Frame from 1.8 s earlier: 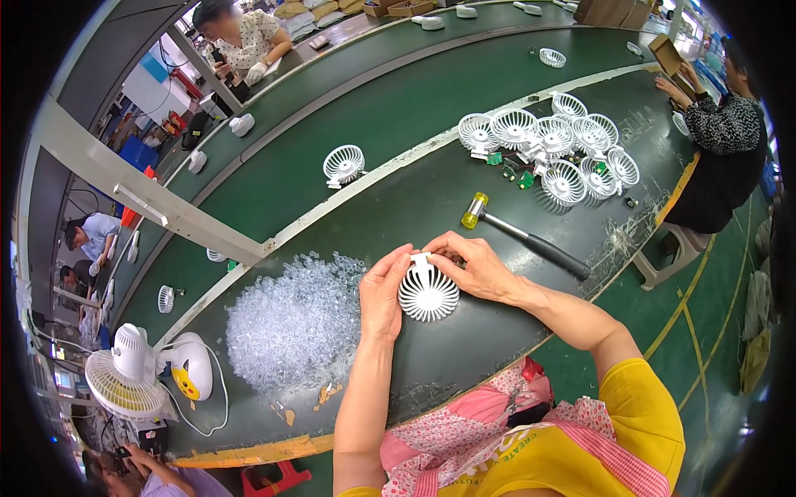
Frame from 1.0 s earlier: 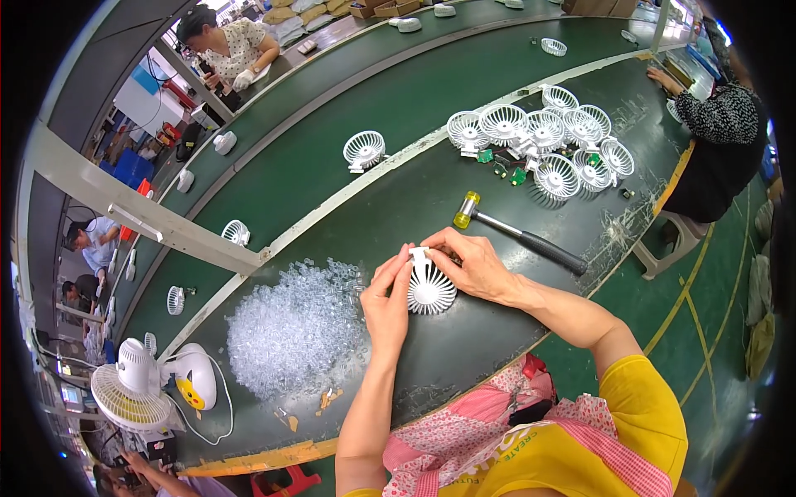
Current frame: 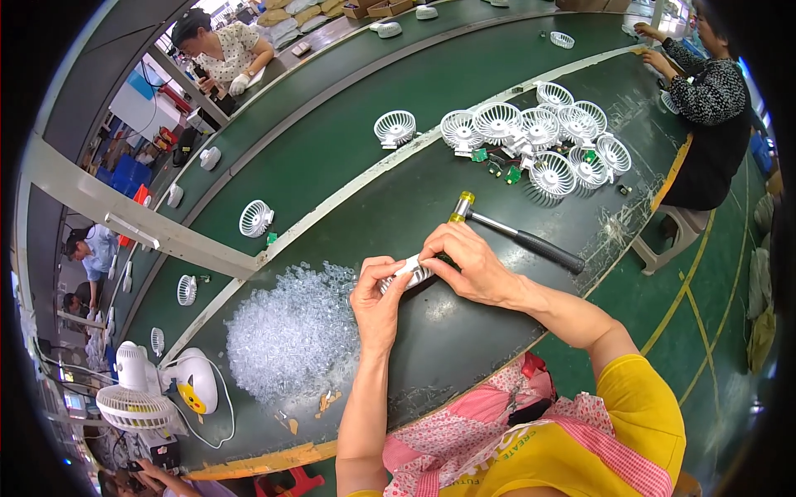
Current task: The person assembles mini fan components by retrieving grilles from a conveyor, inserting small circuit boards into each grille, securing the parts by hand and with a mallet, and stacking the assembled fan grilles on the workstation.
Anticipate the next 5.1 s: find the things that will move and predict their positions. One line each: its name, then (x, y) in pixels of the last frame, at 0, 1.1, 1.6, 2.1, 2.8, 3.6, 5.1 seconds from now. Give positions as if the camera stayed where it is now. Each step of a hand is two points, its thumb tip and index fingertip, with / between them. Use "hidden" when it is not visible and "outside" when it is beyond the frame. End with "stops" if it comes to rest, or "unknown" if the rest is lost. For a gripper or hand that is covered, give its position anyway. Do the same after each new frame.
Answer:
white fan grille with circuit board: (405, 276) (486, 72) stops
white fan grille with circuit board: (255, 219) (285, 191) (353, 194) (392, 260) (401, 256) (441, 264) (410, 294)
left hand: (411, 277)/(404, 266) (395, 256)/(386, 243) (386, 262)/(375, 245) (410, 274)/(414, 256) (419, 273)/(414, 268) (428, 272)/(407, 249) (355, 270)/(351, 265)
right hand: (428, 265)/(430, 256) (303, 199)/(298, 177) (361, 217)/(362, 199) (427, 265)/(422, 251) (434, 266)/(426, 259) (434, 232)/(437, 234) (443, 249)/(437, 240)

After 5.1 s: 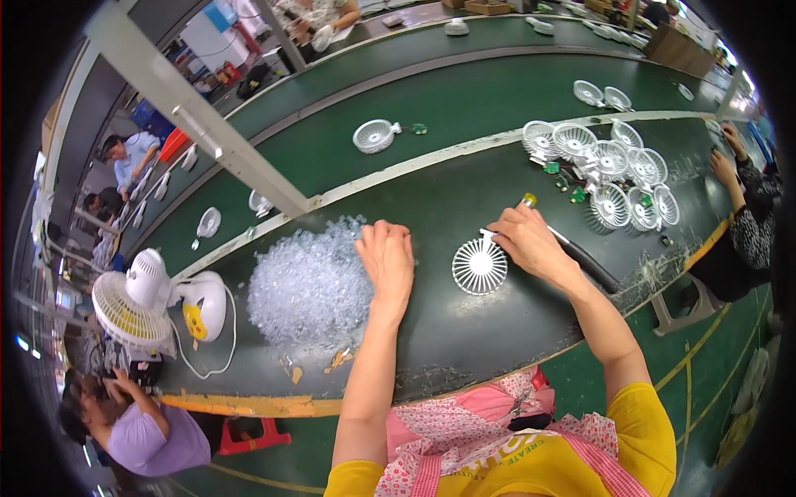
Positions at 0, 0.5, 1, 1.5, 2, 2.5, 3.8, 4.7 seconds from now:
white fan grille with circuit board: (479, 266) (495, 266) (525, 254) (536, 217) (659, 94) stops
white fan grille with circuit board: (373, 135) (373, 135) (373, 135) (373, 135) (460, 109) (497, 208) (474, 226) (524, 250)
left hand: (407, 238)/(405, 232) (432, 232)/(435, 224) (453, 242)/(456, 229) (460, 238)/(453, 213) (466, 240)/(457, 218) (476, 253)/(442, 206) (467, 256)/(469, 247) (487, 268)/(483, 250)
right hand: (497, 242)/(493, 232) (481, 246)/(482, 237) (484, 237)/(486, 228) (491, 197)/(489, 194) (460, 132)/(453, 119) (461, 232)/(460, 215) (492, 246)/(486, 235) (503, 236)/(503, 227)

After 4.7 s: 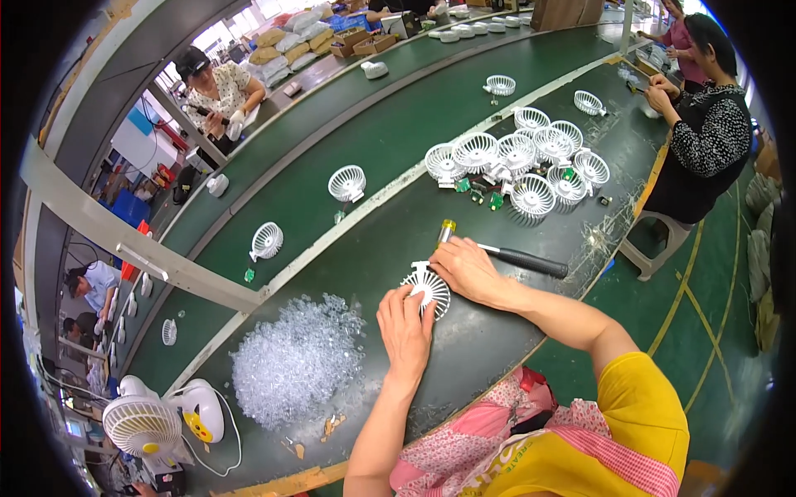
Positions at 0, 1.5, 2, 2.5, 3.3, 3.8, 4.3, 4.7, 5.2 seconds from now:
white fan grille with circuit board: (425, 293) (390, 321) (387, 324) (391, 324) (398, 313) (435, 324) (353, 170) stops
white fan grille with circuit board: (266, 240) (266, 240) (266, 240) (266, 240) (266, 240) (266, 240) (266, 240) (392, 148) (397, 271)
left hand: (430, 304)/(418, 291) (375, 295)/(371, 291) (384, 294)/(388, 281) (383, 294)/(385, 283) (397, 299)/(392, 284) (394, 300)/(397, 291) (383, 289)/(382, 275) (391, 286)/(391, 273) (416, 302)/(423, 285)
right hand: (435, 269)/(433, 261) (420, 280)/(416, 275) (414, 290)/(408, 283) (415, 293)/(411, 284) (418, 286)/(413, 279) (413, 287)/(409, 286) (366, 172)/(359, 159) (402, 159)/(399, 153) (435, 278)/(420, 271)

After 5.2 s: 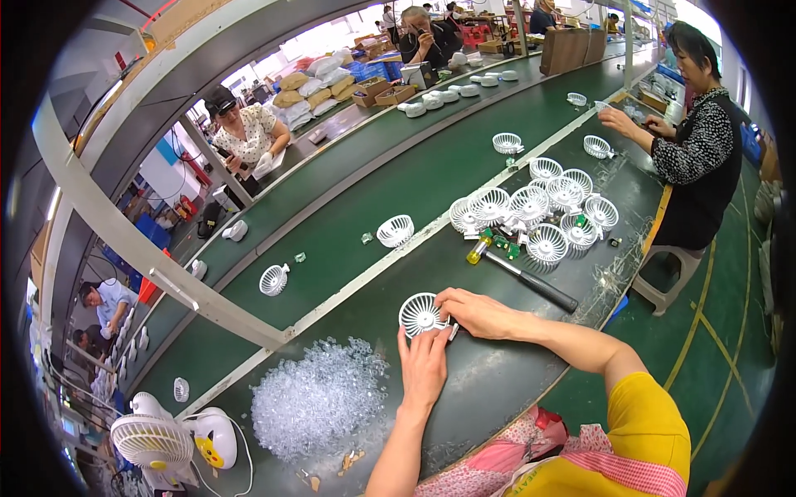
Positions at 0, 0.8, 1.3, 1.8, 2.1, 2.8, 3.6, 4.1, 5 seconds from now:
white fan grille with circuit board: (423, 316) (398, 332) (425, 337) (451, 340) (451, 335) (452, 336) (436, 351) (433, 356) (451, 355)
yellow-headed mallet with black handle: (520, 273) (520, 273) (520, 273) (520, 273) (520, 273) (508, 281) stops
left hand: (438, 346)/(445, 329) (424, 345)/(424, 329) (439, 343)/(430, 341) (454, 347)/(437, 331) (466, 354)/(439, 329) (411, 339)/(400, 324) (371, 335)/(368, 333) (410, 333)/(411, 324) (427, 335)/(426, 326)
right hand: (457, 323)/(442, 316) (440, 345)/(441, 340) (447, 331)/(440, 334) (457, 316)/(458, 309) (524, 283)/(522, 263) (507, 289)/(503, 277) (440, 319)/(436, 315) (435, 326)/(430, 318) (441, 323)/(436, 322)

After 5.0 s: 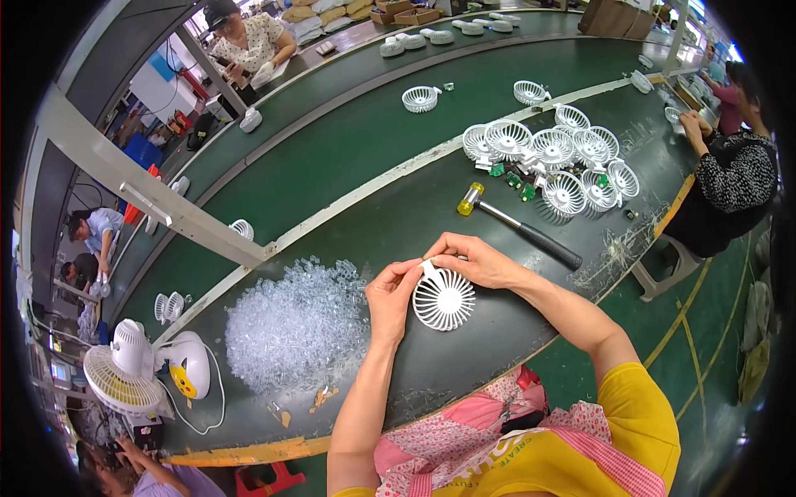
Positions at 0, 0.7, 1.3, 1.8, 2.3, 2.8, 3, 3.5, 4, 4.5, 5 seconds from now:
white fan grille with circuit board: (443, 298) (444, 117) stops
white fan grille with circuit board: (240, 231) (240, 231) (240, 231) (291, 198) (380, 273) (402, 250) (385, 257) (382, 255) (410, 262) (436, 270) (429, 275)
left hand: (416, 269)/(417, 259) (250, 333)/(240, 317) (220, 338)/(219, 333) (236, 325)/(231, 311) (401, 271)/(409, 244) (428, 280)/(435, 271) (419, 276)/(423, 258) (415, 276)/(416, 263) (431, 278)/(423, 274) (446, 292)/(430, 270) (440, 295)/(430, 274)
right hand: (434, 258)/(428, 256) (405, 175)/(400, 159) (387, 209)/(377, 197) (305, 216)/(298, 209) (451, 236)/(439, 238) (454, 236)/(444, 234) (432, 253)/(429, 241) (436, 279)/(437, 270) (442, 266)/(434, 265) (452, 248)/(450, 240) (506, 230)/(501, 213)

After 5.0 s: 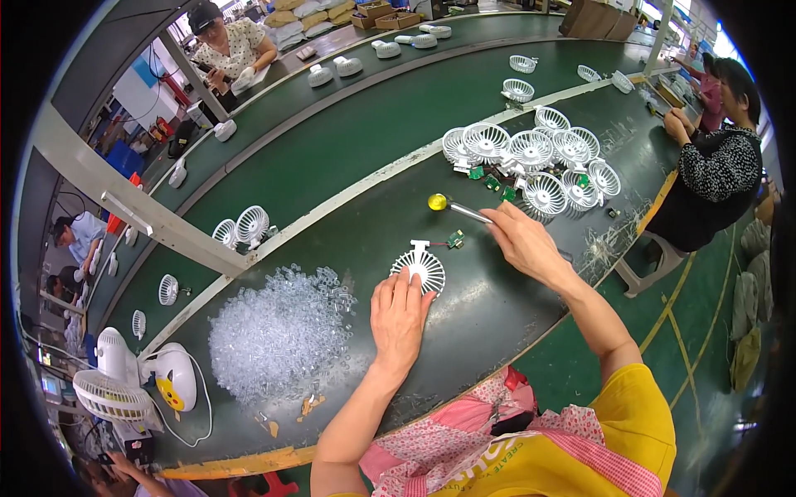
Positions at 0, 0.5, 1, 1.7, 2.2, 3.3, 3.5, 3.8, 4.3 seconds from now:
white fan grille with circuit board: (418, 276) (416, 278) (416, 280) (414, 290) (411, 297) (413, 289) (412, 295) (412, 300) (418, 297)
left hand: (428, 296)/(417, 276) (429, 296)/(418, 277) (331, 271)/(328, 263) (338, 270)/(335, 264) (380, 267)/(383, 255) (401, 276)/(400, 264) (399, 277)/(399, 265) (388, 275)/(394, 268) (397, 275)/(403, 267)
right hand: (494, 230)/(488, 213) (478, 226)/(473, 209) (432, 248)/(431, 243) (425, 258)/(421, 250) (417, 267)/(412, 256) (414, 270)/(412, 259) (416, 274)/(418, 265) (419, 276)/(422, 268) (420, 273)/(419, 259)

